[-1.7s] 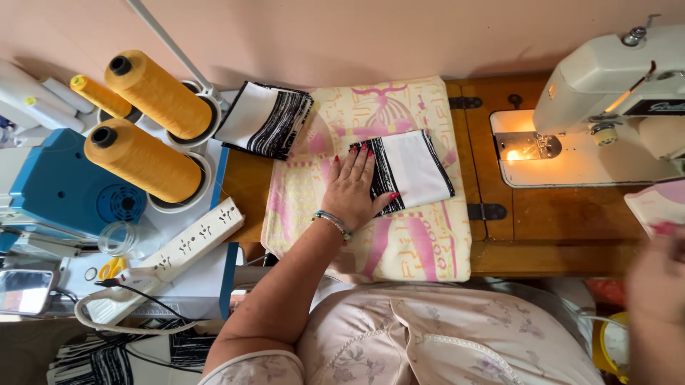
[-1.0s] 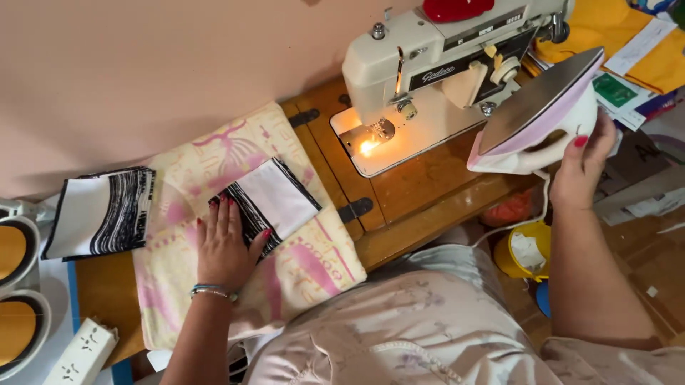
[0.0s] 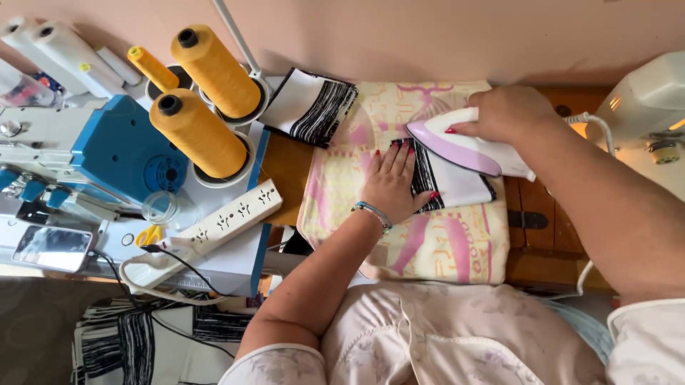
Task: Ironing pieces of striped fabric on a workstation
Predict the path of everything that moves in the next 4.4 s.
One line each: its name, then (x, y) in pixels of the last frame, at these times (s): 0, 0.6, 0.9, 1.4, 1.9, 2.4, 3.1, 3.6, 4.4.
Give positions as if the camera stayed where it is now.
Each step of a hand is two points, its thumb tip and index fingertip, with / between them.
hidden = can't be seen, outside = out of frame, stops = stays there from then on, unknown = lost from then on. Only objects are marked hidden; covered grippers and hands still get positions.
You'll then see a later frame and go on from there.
white and lilac iron: (471, 144) (468, 139) (464, 138) (466, 125) (440, 162) (447, 167) (451, 187) (450, 201) (447, 209)
left hand: (433, 194)/(412, 150) (435, 194)/(410, 149) (435, 195)/(411, 150) (432, 185)/(413, 147) (371, 176)/(375, 151) (385, 137)/(407, 126) (388, 145)/(408, 138) stops
right hand: (450, 128)/(467, 109) (446, 122)/(465, 100) (444, 119)/(463, 100) (446, 108)/(471, 93) (426, 158)/(443, 139) (431, 162)/(447, 141) (438, 184)/(452, 163) (439, 199)/(455, 182) (439, 208)/(458, 192)

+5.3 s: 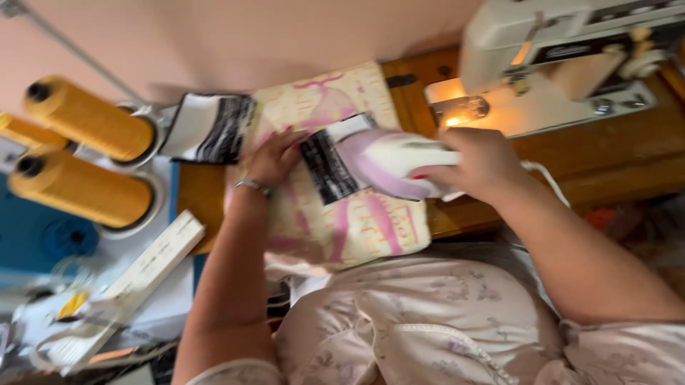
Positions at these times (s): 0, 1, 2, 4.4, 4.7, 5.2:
white and lilac iron: (398, 165) (571, 148) stops
small folded black-and-white striped fabric: (340, 160) (356, 152) (210, 123) (210, 129) stops
black-and-white striped fabric piece: hidden hidden hidden outside (289, 330) (369, 271)
left hand: (298, 150)/(308, 131) (337, 132)/(326, 127) (249, 136)/(239, 140) outside (250, 372)/(259, 334) (322, 261)/(336, 251)
right hand: (414, 170)/(444, 153) (566, 177)/(557, 188) (509, 193)/(519, 183) unknown

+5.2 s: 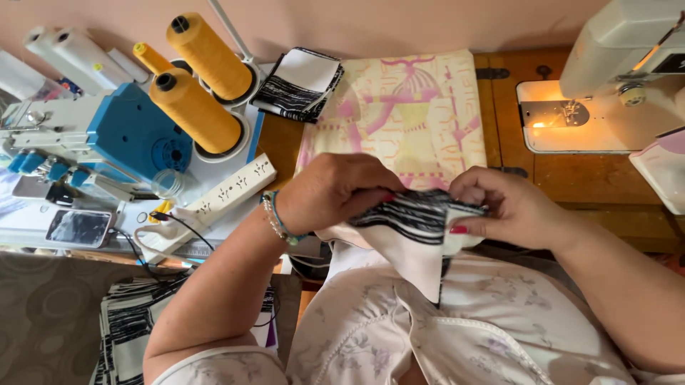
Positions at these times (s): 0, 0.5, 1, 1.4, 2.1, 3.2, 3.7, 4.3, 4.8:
white and lilac iron: (664, 167) (664, 167) (664, 167) (664, 167) (677, 160) (372, 114) (329, 115) (420, 104) (320, 105)
black-and-white striped fabric piece: (420, 230) (434, 212) (398, 193) (404, 189) stops
left hand: (388, 193)/(402, 189) (438, 214)/(443, 166) (280, 146)/(282, 144) (337, 129)/(332, 129) (332, 150)/(319, 134) (329, 160)/(323, 139) (317, 164)/(306, 158) (313, 167)/(307, 165) (313, 166)/(306, 168)
right hand: (460, 228)/(455, 200) (459, 199)/(438, 188) (577, 146)/(569, 148) (505, 148)/(512, 133) outside (390, 124)/(411, 111) (343, 126)/(358, 111) (427, 116)/(451, 101) (327, 131)/(350, 113)

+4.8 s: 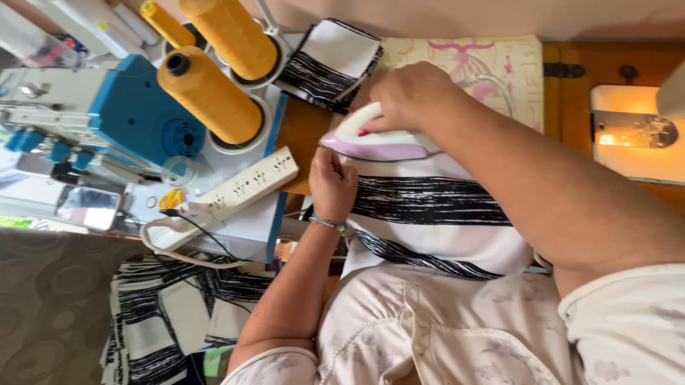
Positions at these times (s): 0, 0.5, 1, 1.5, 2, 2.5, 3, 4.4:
white and lilac iron: (380, 138) (480, 157) (457, 159) (490, 135) (429, 129) (434, 128) (581, 145) (579, 187)
black-and-white striped fabric piece: (430, 203) (430, 203) (430, 203) (430, 203) (430, 203) (430, 203) (430, 203) (424, 162)
left hand: (342, 169)/(335, 171) (339, 167)/(335, 165) (340, 166)/(334, 163) (340, 164)/(334, 161) (343, 168)/(337, 168) (342, 168)/(336, 167) (343, 161)/(337, 154) (370, 122)/(355, 119)
right hand: (364, 134)/(392, 113) (470, 153)/(491, 133) (438, 154)/(470, 137) (467, 133)/(495, 105) (410, 127)/(435, 105) (413, 125)/(434, 102) (594, 149)/(632, 131) (569, 150)/(596, 148)

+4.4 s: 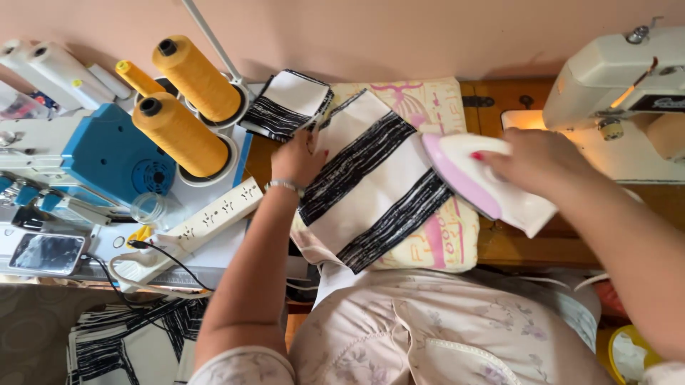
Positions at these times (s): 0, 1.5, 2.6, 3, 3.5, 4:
white and lilac iron: (487, 182) (429, 159) (402, 119) (390, 112) (458, 167) (543, 233)
black-and-white striped fabric piece: (372, 180) (366, 184) (377, 176) (372, 179) (374, 180) (398, 180)
left hand: (325, 151)/(312, 149) (313, 153)/(313, 153) (312, 155)/(314, 149) (313, 156)/(314, 140) (326, 155)/(315, 134) (395, 73)/(402, 64)
right hand: (478, 156)/(501, 154) (410, 140)/(437, 135) (382, 95)/(410, 91) (370, 89)/(402, 89) (442, 146)/(466, 147) (545, 212)/(571, 222)

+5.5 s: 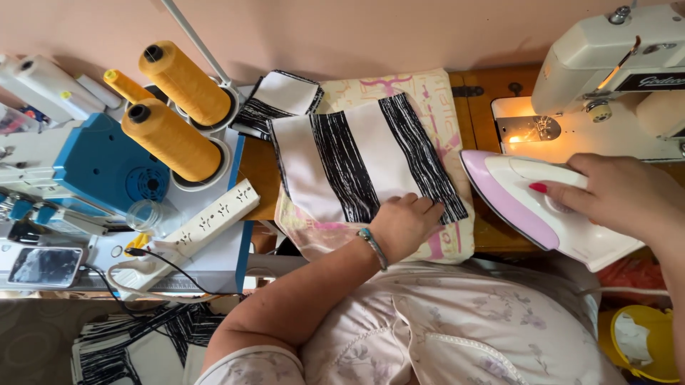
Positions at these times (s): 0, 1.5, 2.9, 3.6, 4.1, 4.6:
white and lilac iron: (544, 209) (430, 164) (425, 148) (649, 261) (616, 262) (612, 276)
black-and-white striped fabric piece: (364, 163) (363, 162) (373, 170) (382, 158) (344, 107) (337, 101)
left hand: (435, 224)/(436, 209) (305, 178)/(286, 159) (326, 139)/(327, 129) (386, 62)/(378, 61) (328, 148)/(334, 126) (344, 120)/(355, 113)
right hand: (546, 189)/(571, 184) (415, 151)/(428, 141) (408, 129)/(426, 122) (673, 254)/(680, 232) (639, 251)/(640, 233) (641, 269)/(640, 247)

